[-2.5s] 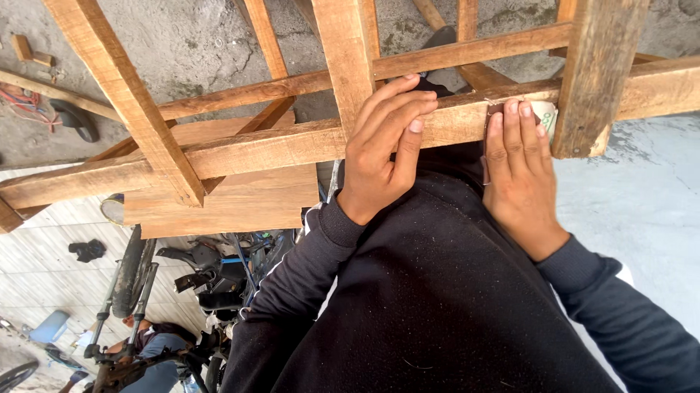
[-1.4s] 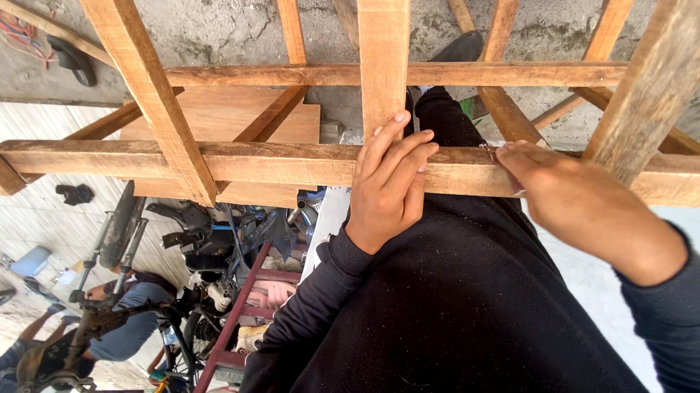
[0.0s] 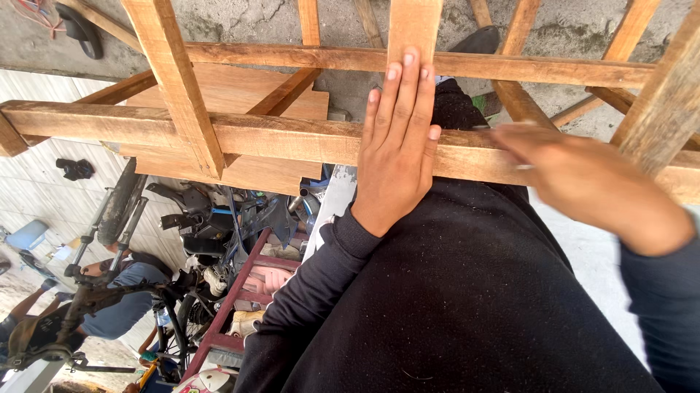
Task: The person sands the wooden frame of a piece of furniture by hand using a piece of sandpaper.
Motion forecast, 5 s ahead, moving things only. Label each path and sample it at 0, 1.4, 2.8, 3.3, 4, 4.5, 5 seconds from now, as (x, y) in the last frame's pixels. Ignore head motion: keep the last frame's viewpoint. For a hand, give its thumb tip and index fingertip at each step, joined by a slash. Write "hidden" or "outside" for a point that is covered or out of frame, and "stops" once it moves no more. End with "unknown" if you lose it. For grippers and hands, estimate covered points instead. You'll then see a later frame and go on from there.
folded piece of sandpaper: (512, 156) (445, 150) (539, 160) (520, 150) (476, 147) (450, 133) (461, 131)
left hand: (428, 123)/(425, 72) (420, 134)/(430, 83) (431, 138)/(437, 88) (429, 134)/(436, 80) (424, 135)/(432, 84) stops
right hand: (523, 154)/(493, 129) (446, 159)/(431, 142) (573, 160)/(540, 138) (527, 154)/(497, 129) (470, 155)/(444, 139) (463, 139)/(440, 130) (454, 138)/(438, 117)

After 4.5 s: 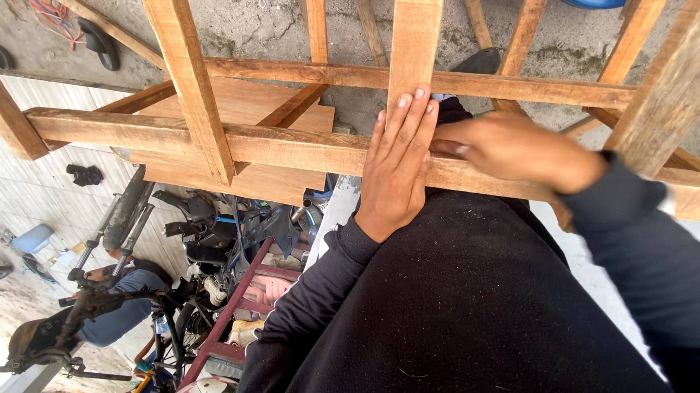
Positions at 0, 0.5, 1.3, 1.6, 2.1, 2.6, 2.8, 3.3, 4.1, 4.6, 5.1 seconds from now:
folded piece of sandpaper: (448, 147) (458, 146) (445, 163) (442, 161) (446, 168) (475, 168) (455, 167) (513, 173) (529, 171) (454, 170) (443, 169)
left hand: (421, 150)/(431, 104) (422, 149)/(432, 103) (422, 149)/(432, 101) (420, 143)/(432, 98) (422, 146)/(432, 100) (423, 150)/(435, 103) (420, 147)/(432, 103) (428, 147)/(441, 105) (438, 161)/(444, 158) (421, 157)/(446, 110) (421, 159)/(436, 105)
right hand: (460, 153)/(438, 145) (451, 152)/(437, 132) (435, 167)/(423, 158) (436, 166)/(421, 151) (442, 168)/(425, 153) (471, 173)/(447, 147) (448, 169)/(432, 152) (538, 173)/(510, 152) (545, 160)/(505, 146) (485, 170)/(448, 145) (442, 173)/(419, 147)

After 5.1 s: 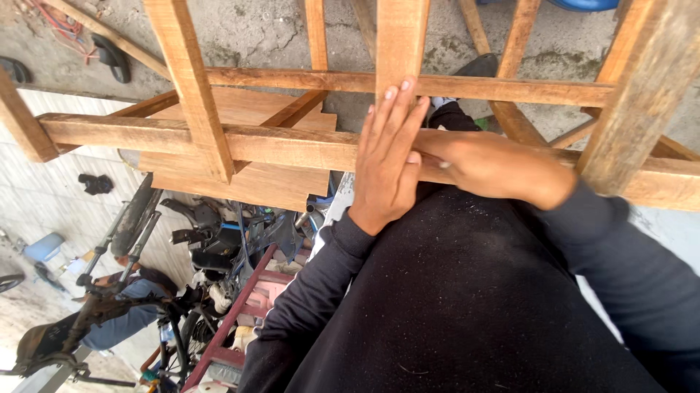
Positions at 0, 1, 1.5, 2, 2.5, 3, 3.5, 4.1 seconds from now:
folded piece of sandpaper: (434, 162) (489, 155) (491, 149) (462, 155) (432, 164) (449, 161) (463, 147) (441, 145)
left hand: (411, 150)/(422, 96) (409, 140)/(422, 95) (409, 138)/(424, 95) (406, 139)/(422, 96) (407, 138)/(420, 95) (407, 143)/(421, 100) (404, 137)/(418, 93) (410, 135)/(429, 98)
right hand: (432, 165)/(411, 141) (476, 162)/(457, 139) (511, 156)/(490, 143) (467, 168)/(444, 146) (440, 161)/(426, 160) (452, 165)/(427, 140) (467, 168)/(448, 137) (447, 165)/(432, 141)

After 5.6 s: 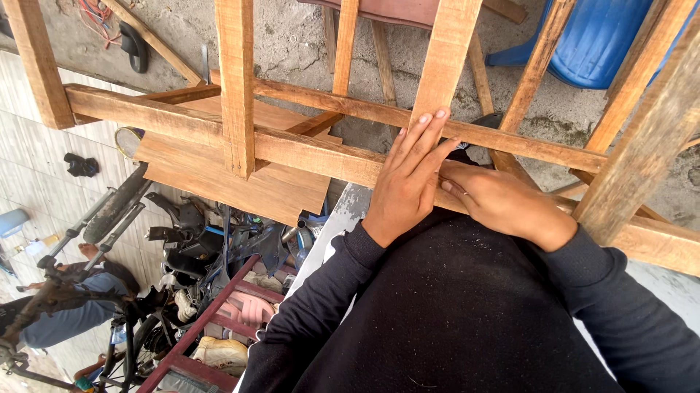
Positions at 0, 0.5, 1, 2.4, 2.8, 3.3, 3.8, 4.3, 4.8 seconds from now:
folded piece of sandpaper: (453, 186) (489, 187) (454, 185) (508, 191) (494, 195) (464, 177) (449, 184) (463, 181) (472, 179)
right hand: (446, 191)/(436, 175) (488, 201)/(489, 174) (450, 189)/(442, 165) (510, 203)/(493, 170) (471, 202)/(479, 168) (458, 185)/(459, 162) (444, 183)/(448, 183) (461, 191)/(445, 169) (466, 191)/(453, 179)

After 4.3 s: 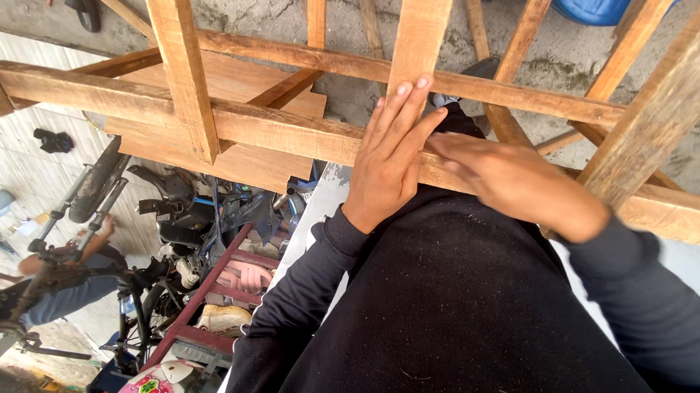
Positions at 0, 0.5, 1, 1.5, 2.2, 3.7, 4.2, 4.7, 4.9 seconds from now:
folded piece of sandpaper: (448, 162) (459, 158) (500, 170) (507, 169) (501, 170) (483, 164) (517, 168) (489, 181) (494, 168)
right hand: (446, 175)/(429, 147) (451, 174)/(439, 158) (487, 175)/(487, 149) (527, 193)/(504, 159) (524, 175)/(491, 148) (496, 162)/(474, 139) (517, 180)/(510, 159) (501, 181)/(477, 145) (504, 170)/(492, 136)

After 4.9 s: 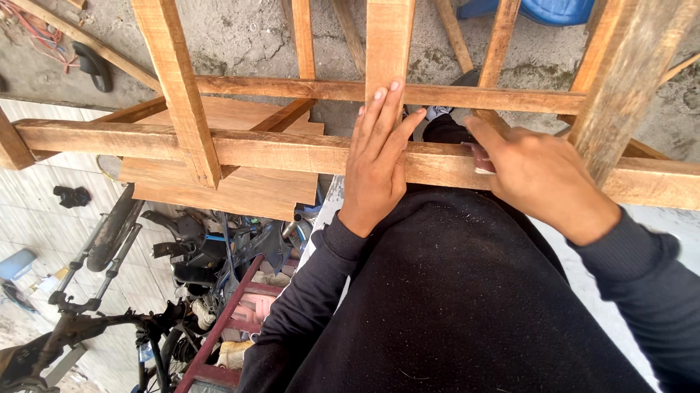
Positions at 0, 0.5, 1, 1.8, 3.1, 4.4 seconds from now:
folded piece of sandpaper: (480, 158) (427, 151) (439, 146) (437, 144) (451, 160) (428, 153)
right hand: (489, 158)/(473, 129) (425, 163)/(423, 144) (445, 163)/(434, 146) (437, 156)/(420, 140) (445, 152)/(442, 138) (419, 157)/(414, 153)

